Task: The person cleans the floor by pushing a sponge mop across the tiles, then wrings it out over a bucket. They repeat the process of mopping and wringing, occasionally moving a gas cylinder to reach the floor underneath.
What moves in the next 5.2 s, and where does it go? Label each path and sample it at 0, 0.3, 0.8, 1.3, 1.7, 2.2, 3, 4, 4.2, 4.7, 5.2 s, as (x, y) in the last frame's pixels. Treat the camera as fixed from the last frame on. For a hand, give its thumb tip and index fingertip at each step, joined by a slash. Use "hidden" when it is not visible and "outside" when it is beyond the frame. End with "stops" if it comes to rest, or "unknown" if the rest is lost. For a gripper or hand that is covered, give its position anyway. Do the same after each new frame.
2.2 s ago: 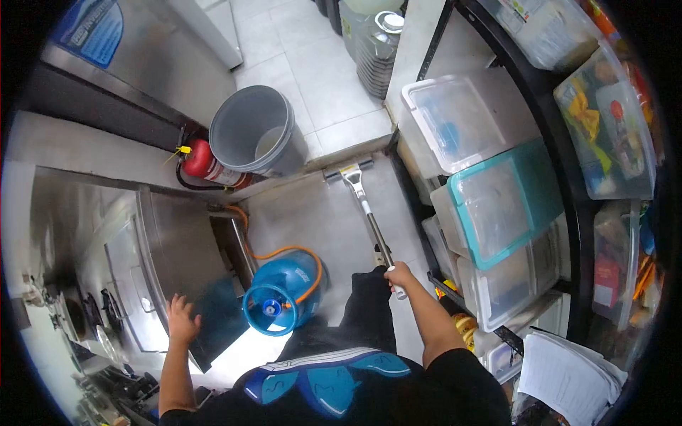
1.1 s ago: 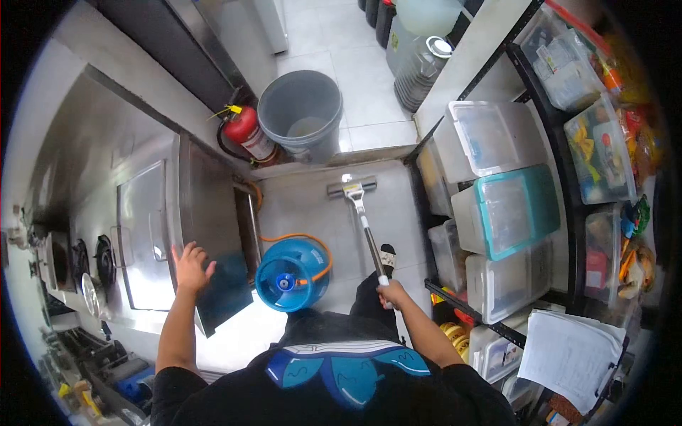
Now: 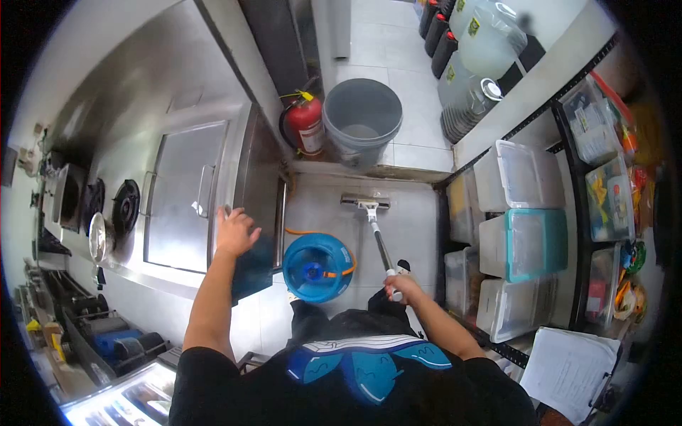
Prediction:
sponge mop with silver and white handle: (376, 229) (357, 222) (348, 210) (342, 206) (343, 198) (314, 208) (292, 226) (322, 216) (306, 222) (326, 218) (329, 221)
right hand: (384, 280)/(387, 283) (359, 270)/(361, 275) (344, 270)/(343, 271) (333, 264)/(334, 264) (349, 237)/(351, 237) (311, 251)/(312, 252) (294, 239)/(294, 241) (322, 239)/(324, 239) (305, 247)/(307, 247) (343, 234)/(348, 234) (346, 247)/(350, 248)

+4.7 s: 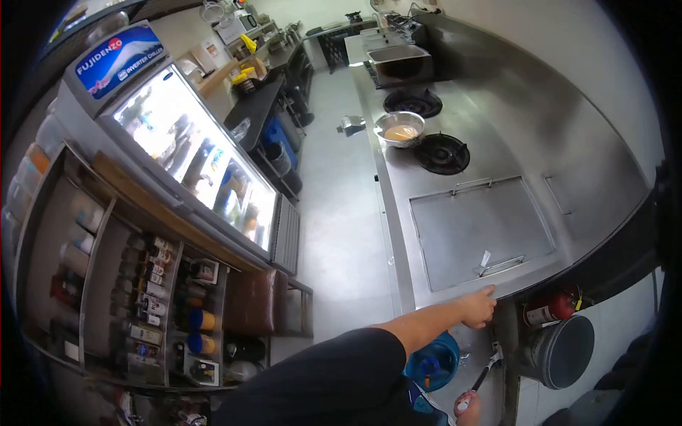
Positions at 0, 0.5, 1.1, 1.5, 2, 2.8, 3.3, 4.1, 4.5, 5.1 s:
sponge mop with silver and white handle: (486, 370) (483, 373) (487, 384) (492, 397) (495, 409) (497, 423) outside outside stops
left hand: (482, 327)/(481, 320) (482, 326)/(481, 319) (480, 327)/(479, 320) (486, 327)/(486, 322) (487, 329)/(487, 324) (480, 384)/(484, 378) (498, 413)/(505, 403) (560, 397)/(555, 392) (557, 397)/(546, 398) (556, 397)/(545, 399)
right hand: (474, 388)/(474, 392) (461, 393)/(462, 397) (460, 405)/(459, 407) (451, 415)/(448, 416) (455, 425)/outside outside outside outside stops

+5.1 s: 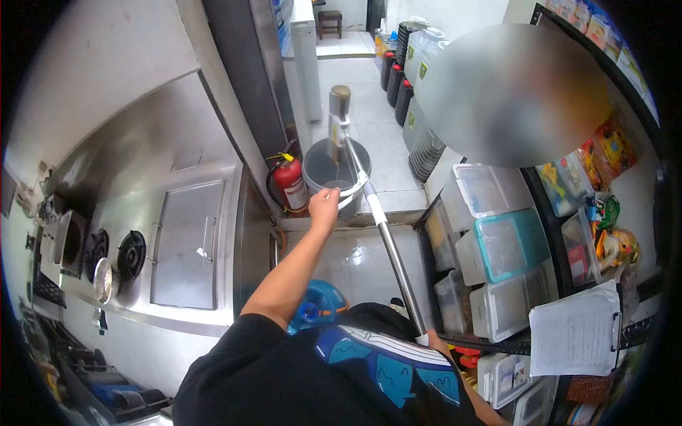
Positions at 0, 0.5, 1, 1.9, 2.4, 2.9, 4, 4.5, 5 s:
sponge mop with silver and white handle: (378, 214) (382, 213) (381, 205) (386, 207) (393, 203) (386, 205) (418, 265) (413, 276) (408, 256)
left hand: (335, 189)/(335, 200) (322, 156)/(318, 173) (335, 123)/(335, 136) (337, 183)/(336, 197) (347, 174)/(342, 188) (338, 177)/(337, 190) (376, 210)/(369, 208) (255, 271)/(253, 262) (257, 272)/(254, 262)
right hand: (411, 347)/(423, 334) (419, 348)/(427, 337) (430, 350)/(435, 340) (415, 345)/(426, 332) (414, 346)/(426, 332) (414, 338)/(425, 326) (466, 355)/(464, 354) (429, 323)/(430, 325) (417, 309)/(418, 309)

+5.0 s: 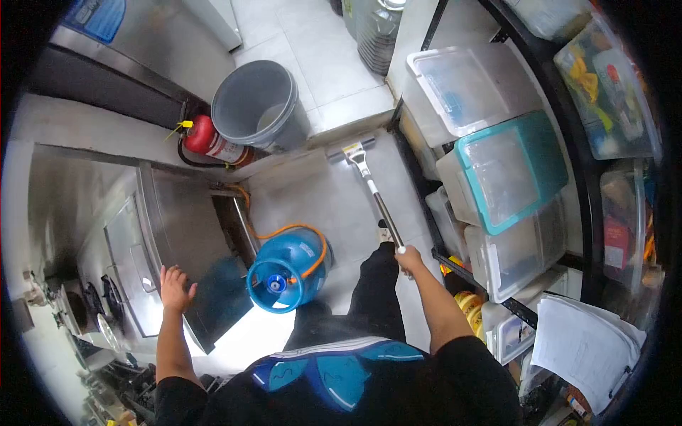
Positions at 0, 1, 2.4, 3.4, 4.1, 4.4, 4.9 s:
sponge mop with silver and white handle: (374, 190) (387, 193) (322, 219) (283, 203) (265, 227) (253, 215) (229, 207)
right hand: (397, 259)/(400, 257) (415, 258)/(419, 239) (345, 280)/(348, 272) (287, 261)/(290, 261) (278, 284)/(280, 285) (265, 266)/(267, 266) (228, 236)/(230, 235)

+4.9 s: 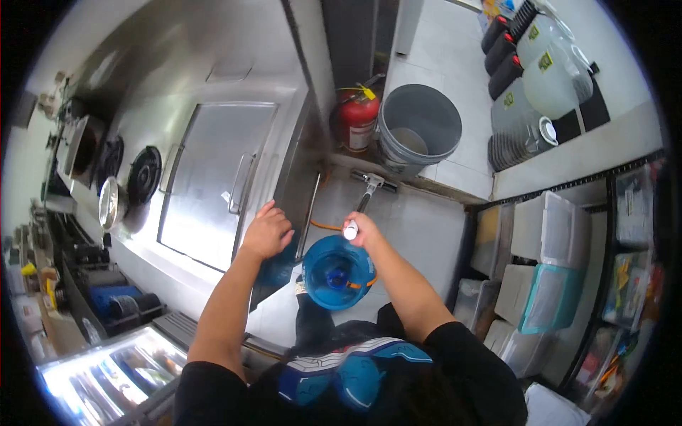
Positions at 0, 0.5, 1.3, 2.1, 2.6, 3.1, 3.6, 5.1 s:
sponge mop with silver and white handle: (368, 195) (366, 219) (366, 233) (354, 206) (350, 204) (383, 222) (416, 266) (387, 250)
right hand: (345, 217)/(349, 217) (362, 265)/(362, 266) (388, 269)/(380, 271) (343, 252)/(344, 256) (338, 243)/(337, 247) (407, 272)/(409, 274) (416, 323)/(418, 321) (391, 300)/(392, 300)

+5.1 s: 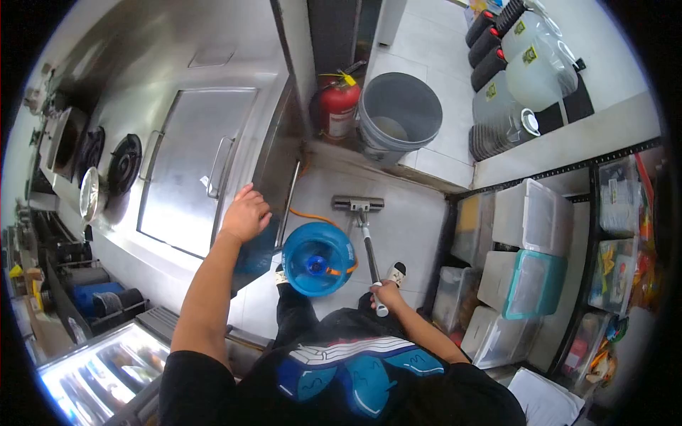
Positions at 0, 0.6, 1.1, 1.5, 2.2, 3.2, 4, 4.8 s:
sponge mop with silver and white handle: (367, 235) (355, 198) (367, 196) (379, 196) (384, 194) (399, 184) (500, 236) (534, 215)
left hand: (268, 216)/(265, 213) (268, 215)/(264, 212) (274, 221)/(270, 212) (272, 214)/(270, 209) (269, 214)/(267, 209) (271, 219)/(266, 212) (411, 154)/(421, 156) (431, 102)/(433, 111)
right hand: (372, 285)/(374, 285) (342, 243)/(348, 242) (356, 249)/(353, 253) (354, 262)/(350, 268) (360, 258)/(357, 263) (426, 202)/(431, 204) (557, 401)/(548, 391) (538, 390)/(532, 379)

